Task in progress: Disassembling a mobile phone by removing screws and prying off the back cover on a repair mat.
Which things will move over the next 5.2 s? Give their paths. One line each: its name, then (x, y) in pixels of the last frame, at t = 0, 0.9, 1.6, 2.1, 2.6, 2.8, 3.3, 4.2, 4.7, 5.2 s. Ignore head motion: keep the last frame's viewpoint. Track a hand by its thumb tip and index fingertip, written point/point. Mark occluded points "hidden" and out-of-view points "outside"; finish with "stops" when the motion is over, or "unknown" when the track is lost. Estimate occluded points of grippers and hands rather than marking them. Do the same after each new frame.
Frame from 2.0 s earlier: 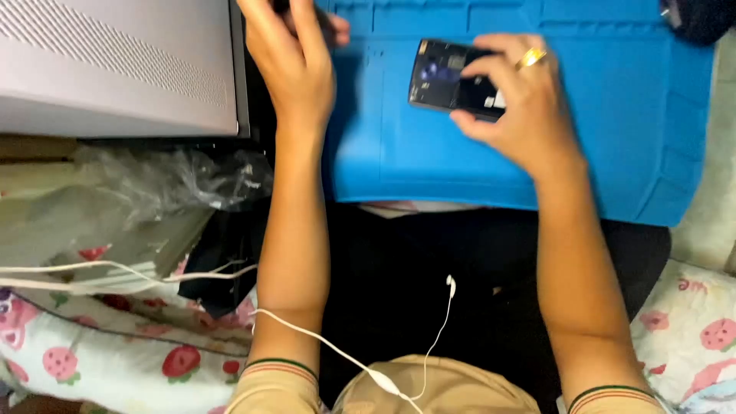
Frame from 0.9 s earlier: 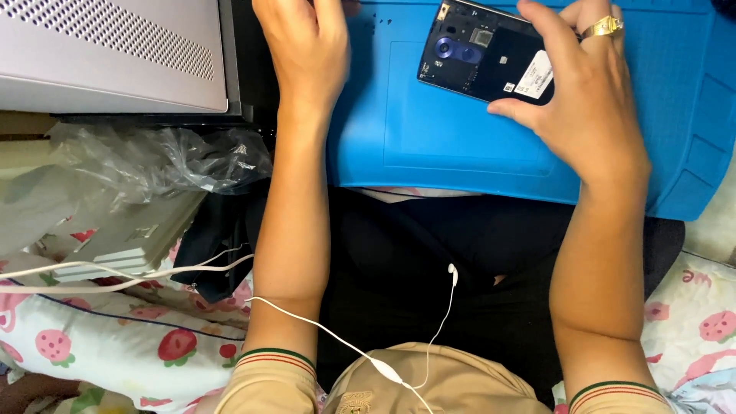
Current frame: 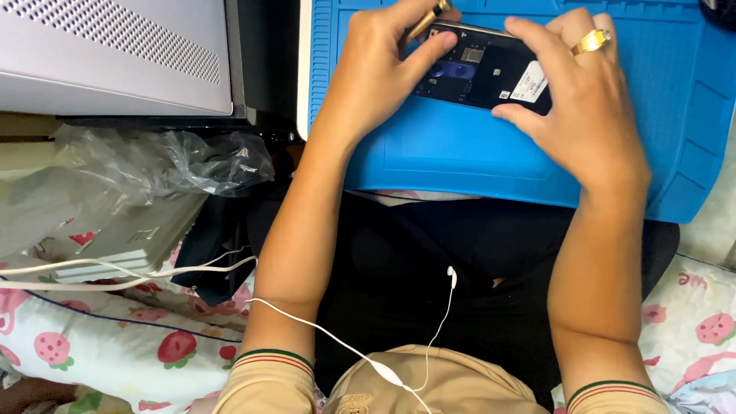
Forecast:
black smartphone with white label: (489, 69) (514, 25) outside (607, 30) (518, 81) (512, 84) (511, 85) (504, 82) (507, 85) (512, 84)
brass precision screwdriver: (424, 23) outside (457, 48) (485, 76) outside outside outside outside outside (435, 6)
left hand: (452, 35)/(453, 15) outside (506, 75)/(493, 43) (521, 89)/(502, 82) outside outside outside outside/(333, 1) outside (448, 8)/outside
right hand: (497, 110)/(514, 21) (591, 50)/outside (573, 37)/outside (546, 67)/outside (501, 124)/(514, 36) (496, 127)/(500, 54) (493, 133)/(493, 65) (463, 92)/(472, 50) (477, 63)/(483, 36) (463, 69)/(473, 44)

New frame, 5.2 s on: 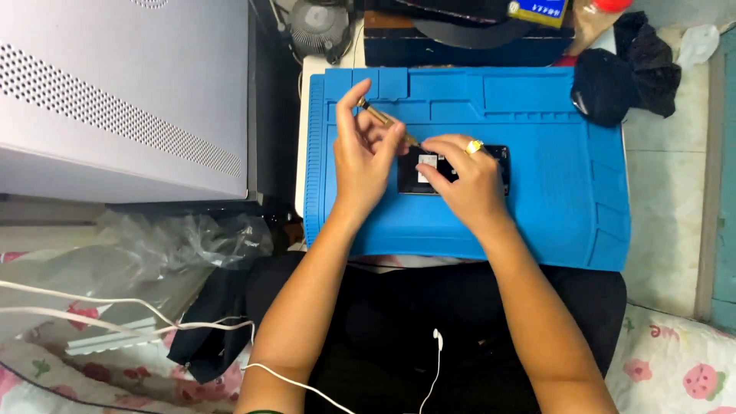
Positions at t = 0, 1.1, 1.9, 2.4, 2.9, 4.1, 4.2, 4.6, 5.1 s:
left hand: (399, 125)/(368, 83) (403, 127)/(374, 85) (404, 127)/(375, 86) (411, 135)/(389, 90) (387, 124)/(369, 103) (396, 124)/(406, 97) (397, 122)/(407, 93) (403, 124)/(411, 97) (403, 124)/(413, 102)
right hand: (418, 161)/(421, 145) (424, 157)/(427, 160) (425, 155)/(428, 160) (429, 155)/(432, 159) (409, 174)/(417, 146) (407, 178)/(411, 149) stops

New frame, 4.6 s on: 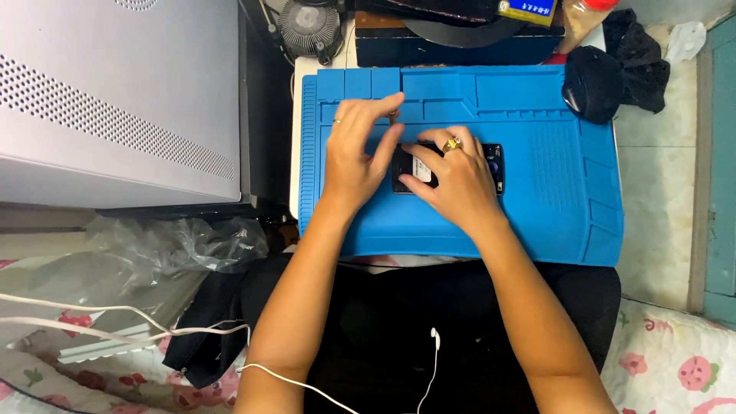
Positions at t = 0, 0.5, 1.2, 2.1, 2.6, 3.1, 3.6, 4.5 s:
brass precision screwdriver: (394, 118) (396, 120) (396, 121) (381, 125) (318, 117) (328, 118) (348, 109) (393, 127)
left hand: (397, 122)/(404, 95) (396, 122)/(406, 100) (401, 123)/(408, 100) (381, 117)/(386, 95) (291, 103)/(284, 127) (309, 102)/(305, 118) (332, 97)/(321, 79) (380, 116)/(373, 96)
right hand: (404, 177)/(408, 152) (404, 176)/(408, 152) (403, 176)/(407, 152) (401, 175)/(402, 153) (405, 172)/(399, 149) (410, 165)/(405, 148) (414, 157)/(415, 140) (418, 151)/(422, 151)

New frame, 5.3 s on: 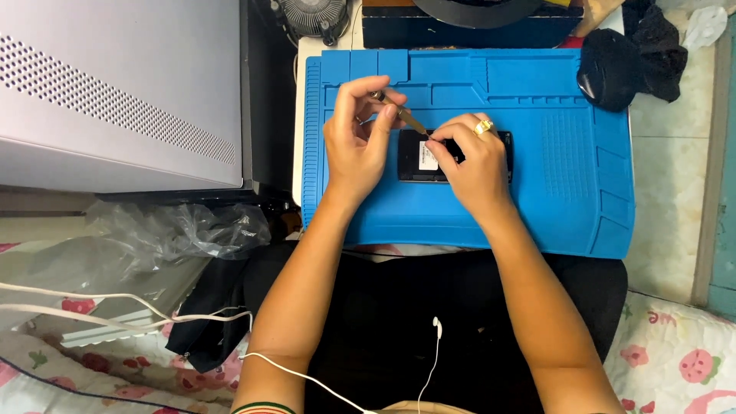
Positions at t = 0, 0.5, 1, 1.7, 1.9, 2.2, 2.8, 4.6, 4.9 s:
brass precision screwdriver: (403, 114) (404, 114) (390, 131) (390, 137) (392, 139) (395, 143) (404, 129) (391, 132) (336, 113)
left hand: (391, 103)/(386, 81) (393, 108)/(389, 86) (381, 113)/(378, 110) (387, 119)/(383, 117) (389, 122)/(384, 121) (395, 126)/(395, 122) (409, 122)/(412, 113) (390, 116)/(391, 114) (306, 92)/(298, 115)
right hand: (428, 138)/(434, 143) (416, 158)/(430, 125) (422, 168)/(433, 128) (423, 167)/(434, 130) (422, 166)/(434, 129) (423, 167)/(433, 130) (421, 165)/(416, 149) (418, 164)/(406, 144) (421, 164)/(408, 145)

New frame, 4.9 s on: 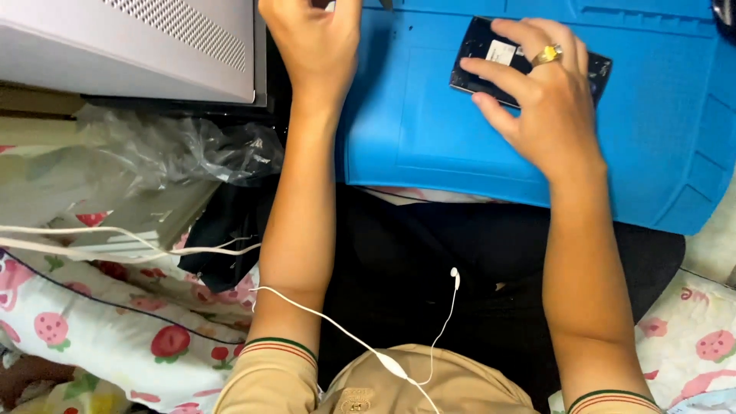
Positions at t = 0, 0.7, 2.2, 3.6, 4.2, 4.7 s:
brass precision screwdriver: (384, 3) hidden (478, 25) stops
right hand: (477, 91)/(467, 63) (479, 89)/(480, 51) (493, 62)/(505, 74) (484, 69)/(506, 73) (494, 65)/(509, 62) (489, 69)/(507, 62)

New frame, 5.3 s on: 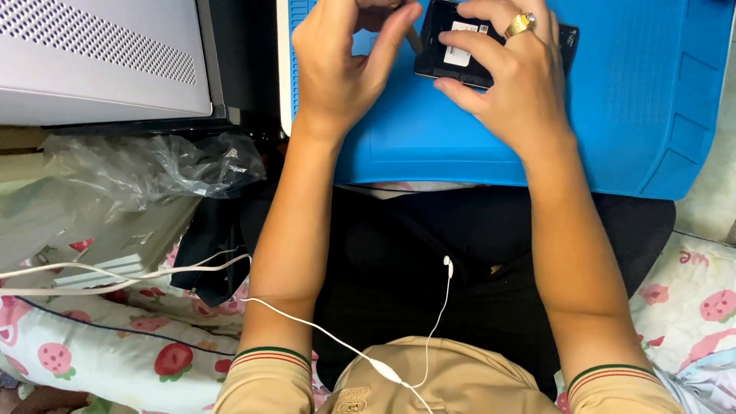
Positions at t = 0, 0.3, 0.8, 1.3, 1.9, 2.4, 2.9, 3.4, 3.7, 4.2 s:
brass precision screwdriver: (412, 34) (415, 38) (420, 40) (403, 23) (407, 23) (424, 2) outside outside outside (435, 4)
left hand: (408, 7)/(393, 3) (414, 13)/(400, 10) (422, 24)/(417, 20) outside/(372, 11) (399, 1)/(391, 2) outside outside outside outside outside

